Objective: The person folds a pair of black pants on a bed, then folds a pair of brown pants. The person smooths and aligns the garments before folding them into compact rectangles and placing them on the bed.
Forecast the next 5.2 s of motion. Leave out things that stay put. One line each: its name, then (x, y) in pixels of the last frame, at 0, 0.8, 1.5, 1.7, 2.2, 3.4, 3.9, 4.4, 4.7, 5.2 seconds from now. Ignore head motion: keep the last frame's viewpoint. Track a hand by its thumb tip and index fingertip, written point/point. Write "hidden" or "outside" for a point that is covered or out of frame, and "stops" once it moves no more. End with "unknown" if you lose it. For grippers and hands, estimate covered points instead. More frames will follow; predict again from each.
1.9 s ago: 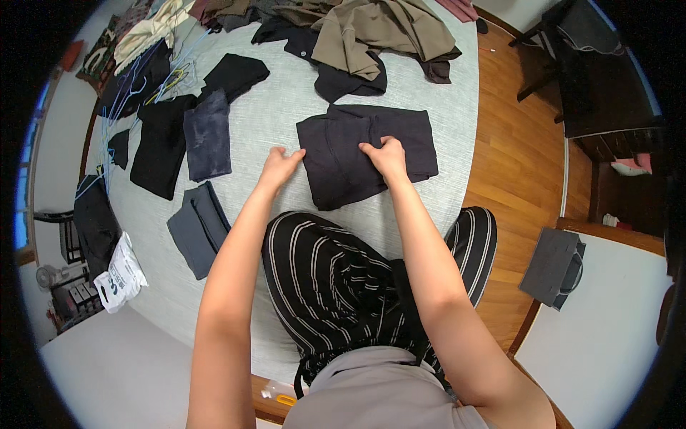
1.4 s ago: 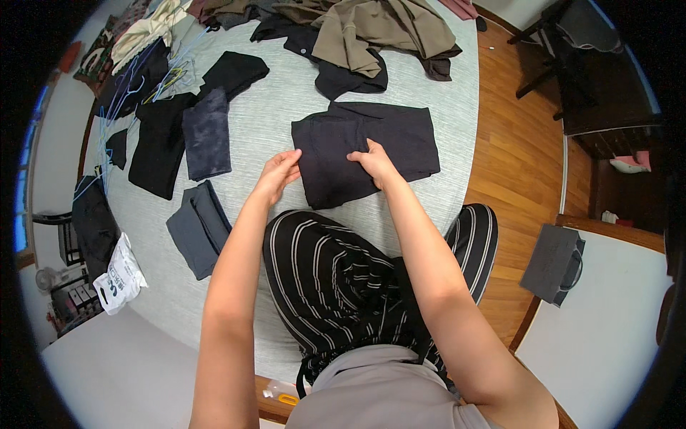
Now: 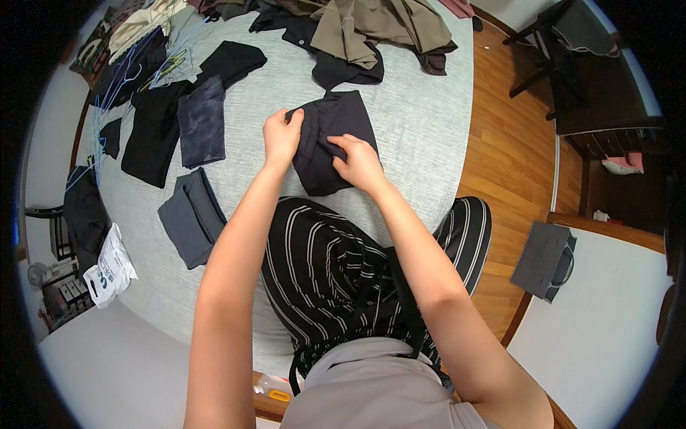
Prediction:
black pants: (332, 142) (331, 115) (339, 111) (337, 108) (330, 111) (67, 363) (151, 318) (114, 342) (114, 342) hidden
folded slate-gray pants: (191, 217) (191, 217) (191, 217) (191, 217) (191, 217) (191, 217) (191, 217) (206, 216) (167, 265) (178, 285)
left hand: (300, 112)/(299, 119) (350, 143)/(342, 138) (351, 154)/(350, 147) (352, 149)/(352, 145) (354, 159)/(354, 150) (182, 265)/(153, 239) (194, 307)/(172, 301) (193, 220)/(199, 222) (169, 282)/(161, 270) (181, 297)/(179, 299)
right hand: (337, 158)/(329, 138) (321, 155)/(315, 147) (338, 155)/(330, 136) (330, 166)/(324, 149) (345, 162)/(340, 147) (193, 229)/(188, 200) (201, 258)/(196, 242) (208, 215)/(233, 193) (181, 271)/(181, 236) (194, 292)/(201, 263)

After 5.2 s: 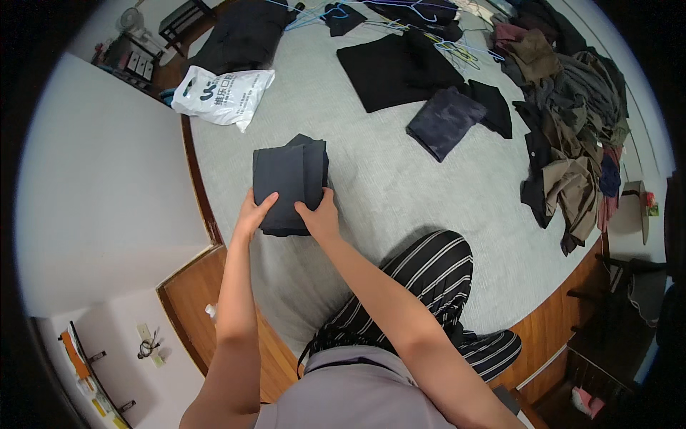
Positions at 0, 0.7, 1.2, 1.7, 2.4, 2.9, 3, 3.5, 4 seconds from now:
folded slate-gray pants: (289, 182) (308, 192) stops
brown pants: (571, 193) (571, 193) (571, 193) (571, 193) (533, 206) (470, 240) (467, 243) (471, 246) (630, 152)
left hand: (280, 193)/(262, 188) (319, 156)/(290, 121) (351, 185)/(346, 152) (413, 221)/(419, 199) (409, 215)/(411, 195) (350, 206)/(369, 205) (327, 212)/(356, 207) (346, 159)/(333, 132) (587, 14)/(577, 11)
right hand: (298, 205)/(323, 190) (342, 223)/(370, 188) (461, 263)/(472, 251) (534, 218)/(535, 222) (473, 260)/(475, 256) (424, 321)/(424, 305) (412, 320)/(414, 306) (449, 292)/(467, 299) unknown

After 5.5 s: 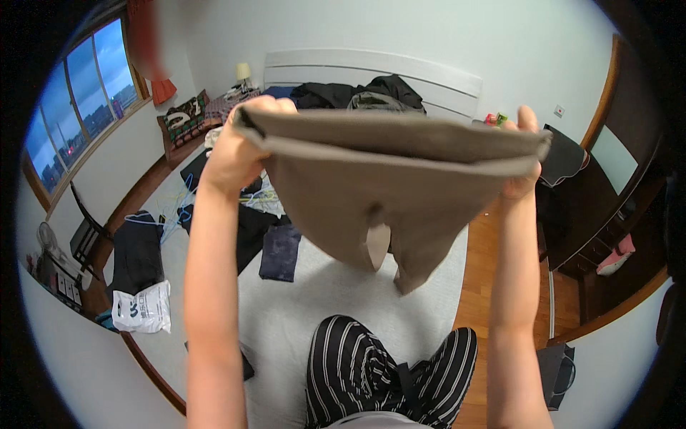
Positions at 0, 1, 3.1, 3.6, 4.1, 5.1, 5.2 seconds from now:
brown pants: (381, 188) (358, 187) (394, 134) (308, 301) (318, 309) (337, 303) (343, 303)
left hand: (276, 136)/(279, 130) (358, 107)/(350, 81) unknown
right hand: (530, 136)/(520, 127) (388, 151)/(383, 133) (391, 63)/(387, 75) (385, 259)/(387, 251) (391, 377)/(367, 382) (447, 317)/(447, 310) (464, 299)/(464, 300)

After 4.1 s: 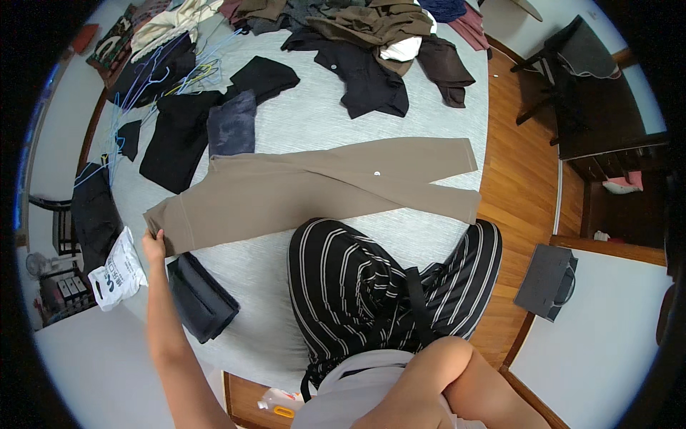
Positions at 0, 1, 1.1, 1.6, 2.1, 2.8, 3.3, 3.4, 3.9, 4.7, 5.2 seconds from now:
brown pants: (305, 188) (325, 189) (331, 188) (327, 183) (307, 185) (313, 182) (309, 182) (309, 184) (300, 185) (317, 189) (353, 178)
left hand: (162, 230)/(154, 228) (250, 181)/(254, 165) (236, 178)/(235, 172) (216, 171)/(200, 148) (256, 226)/(252, 217) (266, 229)/(263, 216) (265, 225)/(264, 220) (267, 229)/(266, 222) (200, 241)/(205, 240) (202, 253)/(204, 245) (295, 235)/(286, 204)
right hand: outside (466, 205)/(467, 197) (489, 187)/(489, 187) (462, 148)/(476, 150) (468, 145)/(474, 150) (459, 151)/(471, 144) (445, 175)/(445, 172) (446, 178)/(446, 174) (458, 162)/(451, 164) (490, 148)/(479, 144) (487, 142)/(475, 137)

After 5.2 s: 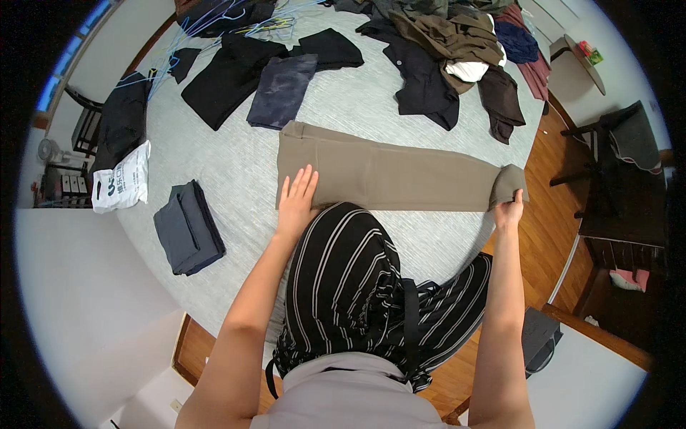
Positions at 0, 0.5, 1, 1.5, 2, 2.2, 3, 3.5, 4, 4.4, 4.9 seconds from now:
folded blue tie-dye garment: (281, 91) (281, 91) (281, 91) (281, 91) (277, 95) (264, 111) stops
left hand: (311, 205)/(315, 170) (297, 200)/(289, 172) (278, 204)/(276, 186) (289, 145)/(286, 140) (255, 110)/(252, 116) (232, 120)/(226, 125) (294, 131)/(280, 134) (306, 155)/(286, 131) (330, 197)/(319, 158) (330, 202)/(331, 172) (331, 205)/(335, 183)
right hand: (522, 189)/(512, 180) (388, 176)/(399, 171) (350, 170)/(362, 160) (344, 175)/(343, 167) (347, 172)/(346, 169) (349, 172)/(350, 169) (349, 178)/(353, 174) (354, 173)/(367, 166) (511, 209)/(502, 216) (515, 200)/(516, 200) (479, 208)/(483, 197)

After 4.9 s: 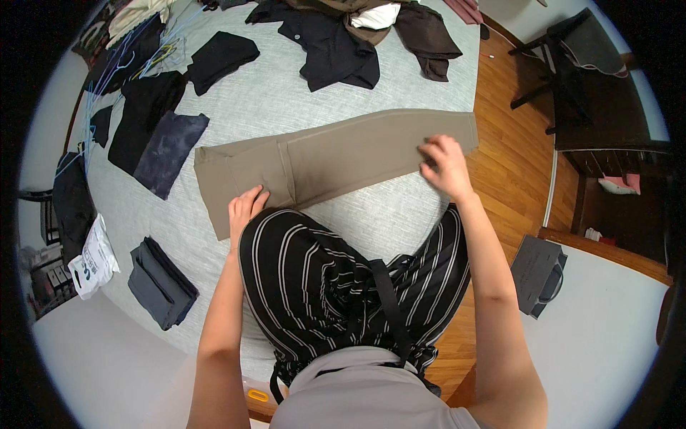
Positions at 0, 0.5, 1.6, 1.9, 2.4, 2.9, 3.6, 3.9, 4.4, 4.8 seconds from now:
brown pants: (327, 161) (330, 161) (332, 161) (330, 162) (331, 162) (276, 175) (239, 191) (232, 190) (266, 174) (268, 174)
left hand: (270, 213)/(265, 191) (269, 214)/(267, 202) (263, 220)/(262, 212) (273, 201)/(259, 203) (301, 183)/(269, 179) (185, 198)/(192, 197) (149, 224)/(152, 218) (149, 224)/(150, 216) (242, 181)/(225, 167) (237, 229)/(218, 201)
right hand: (429, 160)/(430, 147) (416, 167)/(416, 163) (449, 163)/(448, 157) (464, 147)/(465, 152) (468, 141)/(471, 140) (309, 141)/(316, 131) (242, 197)/(242, 181) (241, 186)/(237, 176) (283, 147)/(275, 145) (313, 169)/(310, 166)

